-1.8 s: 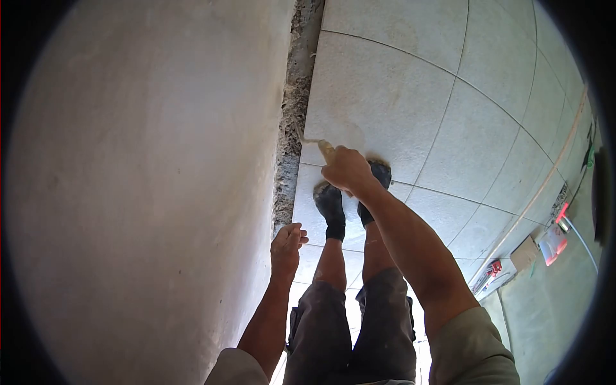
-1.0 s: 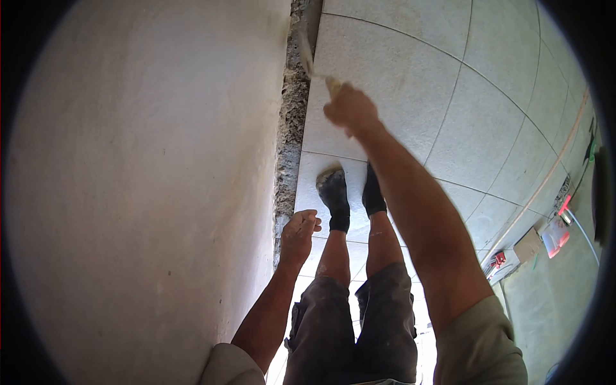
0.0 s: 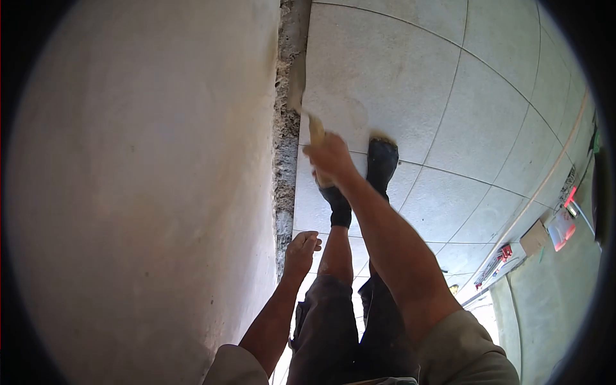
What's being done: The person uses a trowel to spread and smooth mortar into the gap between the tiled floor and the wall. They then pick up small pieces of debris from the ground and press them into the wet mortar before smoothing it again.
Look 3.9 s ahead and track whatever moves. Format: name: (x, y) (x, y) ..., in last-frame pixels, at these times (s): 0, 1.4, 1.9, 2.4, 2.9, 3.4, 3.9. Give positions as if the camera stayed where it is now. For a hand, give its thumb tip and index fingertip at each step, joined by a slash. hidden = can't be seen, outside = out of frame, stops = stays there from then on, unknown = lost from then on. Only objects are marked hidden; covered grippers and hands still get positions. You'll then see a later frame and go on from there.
wooden-handled trowel: (307, 114) (299, 184) (299, 94) (297, 90) (295, 204) (302, 194) (424, 266)
left hand: (313, 236)/(317, 235) (313, 247)/(317, 244) (317, 235)/(321, 234) (326, 239)/(330, 238) (311, 249)/(311, 245) (297, 240)/(291, 245) (293, 264)/(279, 240)
right hand: (307, 148)/(313, 154) (311, 207)/(320, 191) (307, 134)/(320, 118) (298, 123)/(317, 119) (301, 224)/(315, 213) (304, 224)/(313, 217) (437, 312)/(444, 291)

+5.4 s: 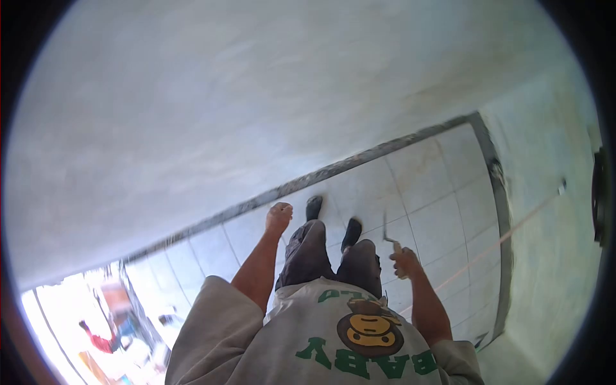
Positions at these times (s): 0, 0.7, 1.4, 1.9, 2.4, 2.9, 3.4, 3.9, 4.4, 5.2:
wooden-handled trowel: (388, 239) (275, 271) (206, 314) (165, 353) (163, 359) (155, 356) (130, 341) (105, 329) (98, 329) (111, 338)
left hand: (289, 207)/(290, 208) (246, 307)/(251, 302) (233, 346)/(237, 343) (167, 357)/(170, 351) (159, 354)/(161, 353) (151, 352)/(153, 350) (128, 338)/(129, 337) (103, 327)/(105, 327) (98, 330)/(98, 328) (111, 338)/(111, 336)
right hand: (391, 257)/(397, 256) (287, 283)/(291, 271) (212, 318)/(213, 310) (166, 352)/(164, 342) (153, 340)/(155, 333) (114, 343)/(116, 341) (86, 345)/(85, 341) (80, 335)/(80, 331) (77, 326)/(77, 323) (82, 329)/(82, 326)

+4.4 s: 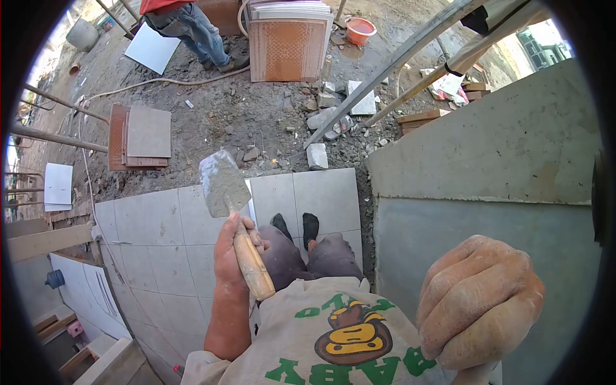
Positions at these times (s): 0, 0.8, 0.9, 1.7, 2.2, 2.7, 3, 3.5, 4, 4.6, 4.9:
wooden-handled trowel: (234, 212) (176, 133) (165, 133) hidden hidden hidden hidden (134, 288) (101, 253) (82, 214) (73, 250)
left hand: (230, 215)/(248, 225) (175, 127)/(182, 135) (166, 127)/(173, 134) (177, 207)/(189, 201) (206, 220)/(216, 210) (170, 255)/(180, 244) (166, 306)/(173, 296) (147, 295)/(153, 287) (99, 250)/(105, 242) (81, 225)/(88, 220) (74, 247)/(81, 243)
right hand: outside/(442, 358) outside outside (31, 233)/(34, 237) (115, 261)/(114, 263) (119, 360)/(118, 356) (102, 372)/(100, 368) (70, 336)/(68, 332) (94, 236)/(100, 233) (86, 221)/(91, 216) (76, 251)/(79, 248)

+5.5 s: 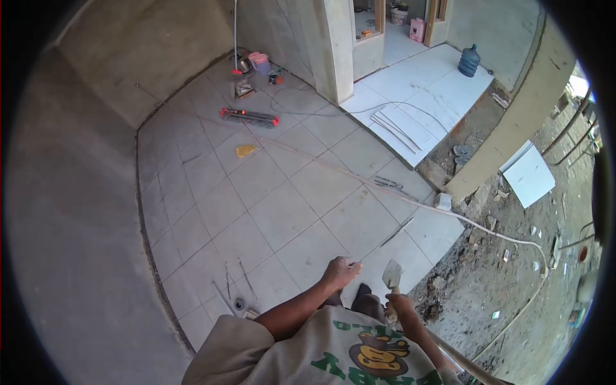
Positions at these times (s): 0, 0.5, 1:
wooden-handled trowel: (393, 287) (367, 223) (299, 172)
left hand: (360, 263)/(355, 268) (319, 230)/(319, 229) (250, 161)/(252, 163)
right hand: (387, 297)/(387, 300) (366, 236)/(369, 239) (300, 180)/(308, 185)

